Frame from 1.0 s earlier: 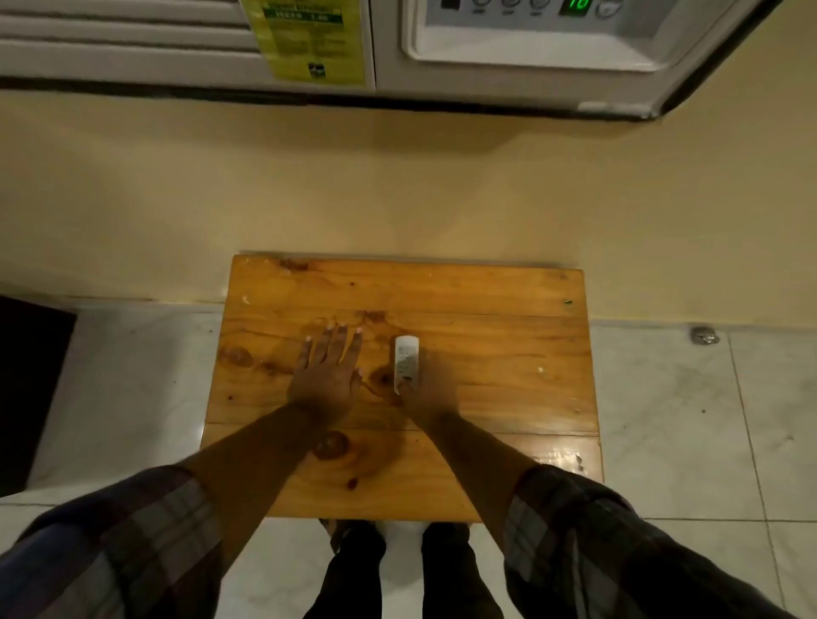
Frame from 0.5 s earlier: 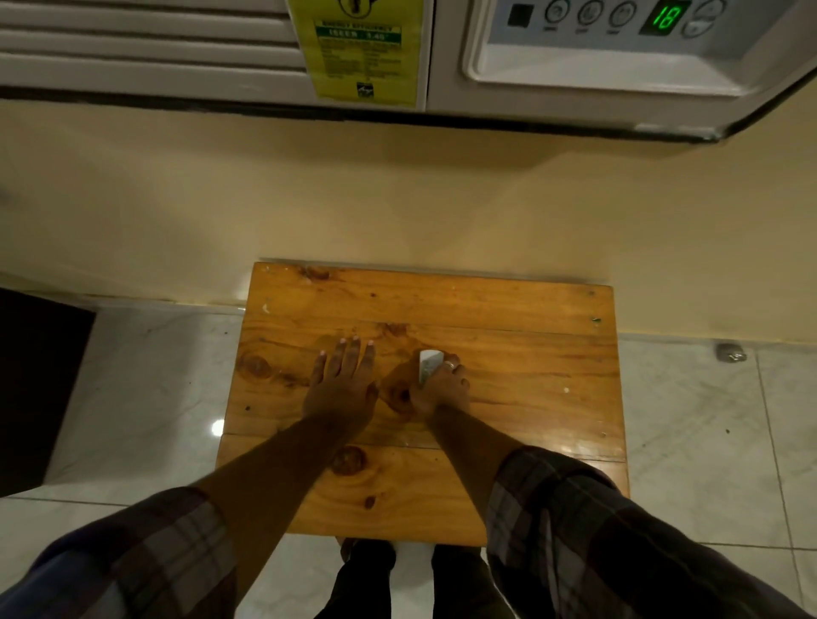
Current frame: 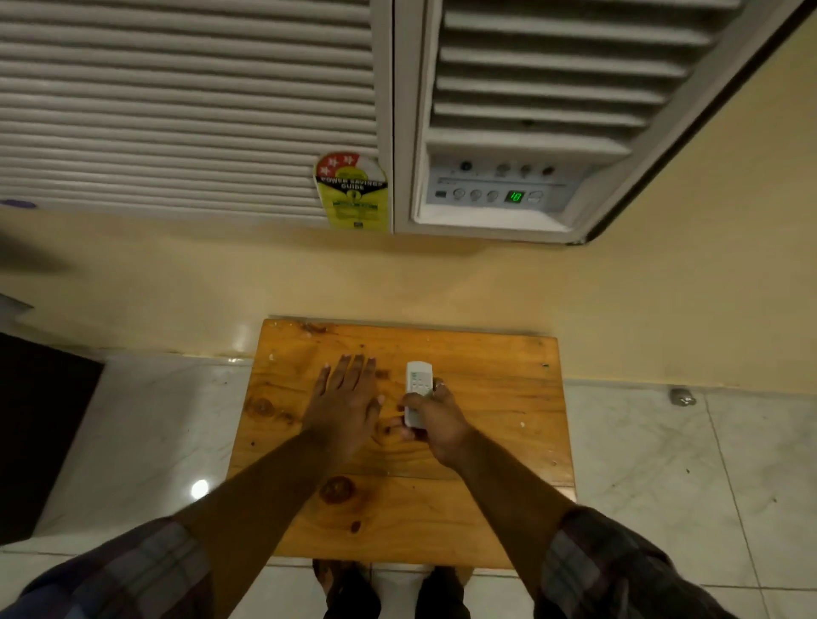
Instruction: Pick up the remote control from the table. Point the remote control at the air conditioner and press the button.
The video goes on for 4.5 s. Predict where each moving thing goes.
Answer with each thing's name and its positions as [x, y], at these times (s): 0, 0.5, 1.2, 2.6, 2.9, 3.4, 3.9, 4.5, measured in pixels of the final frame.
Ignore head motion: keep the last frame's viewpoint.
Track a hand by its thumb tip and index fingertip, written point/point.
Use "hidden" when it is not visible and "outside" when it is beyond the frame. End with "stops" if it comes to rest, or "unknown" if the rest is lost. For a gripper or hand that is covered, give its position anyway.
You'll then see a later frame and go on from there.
white remote control: [419, 394] [480, 368] [520, 371] [532, 336] [532, 333] [530, 325] [535, 324] [530, 319]
left hand: [382, 395]/[371, 357] [411, 370]/[391, 309] [443, 362]/[406, 288] [441, 338]/[402, 261] [444, 340]/[406, 250] [439, 326]/[402, 244] [438, 319]/[402, 244] [442, 314]/[401, 244]
right hand: [400, 400]/[414, 384] [478, 356]/[457, 357] [538, 363]/[499, 361] [554, 328]/[522, 314] [555, 324]/[523, 311] [540, 319]/[517, 306] [528, 319]/[517, 305] [525, 317]/[513, 300]

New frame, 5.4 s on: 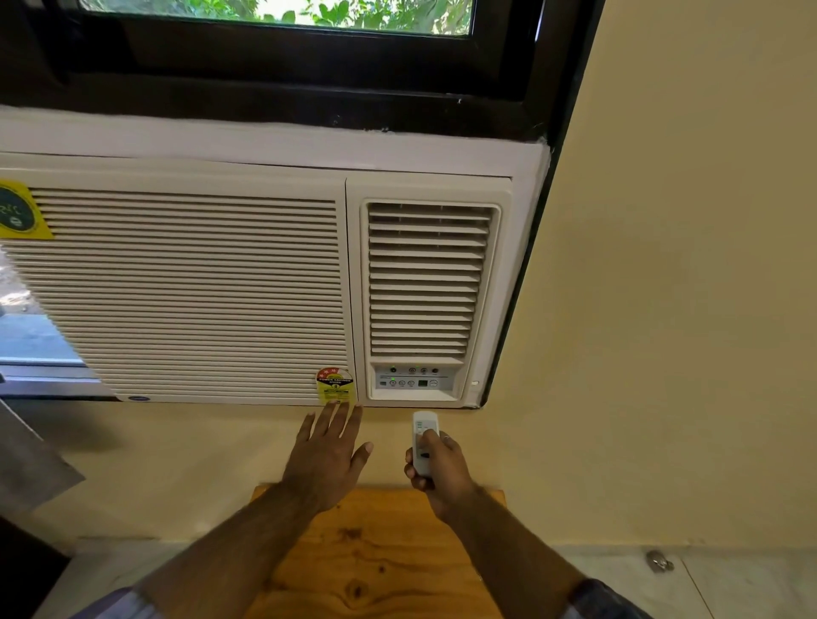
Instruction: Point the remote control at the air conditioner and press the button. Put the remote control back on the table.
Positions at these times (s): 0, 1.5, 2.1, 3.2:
white remote control: [426, 443] [401, 474] [381, 504] [369, 577]
left hand: [371, 440]/[354, 410] [362, 473]/[348, 444] [357, 509]/[345, 477] [328, 576]/[318, 546]
right hand: [421, 440]/[418, 436] [383, 467]/[403, 455] [365, 508]/[385, 494] [358, 570]/[385, 564]

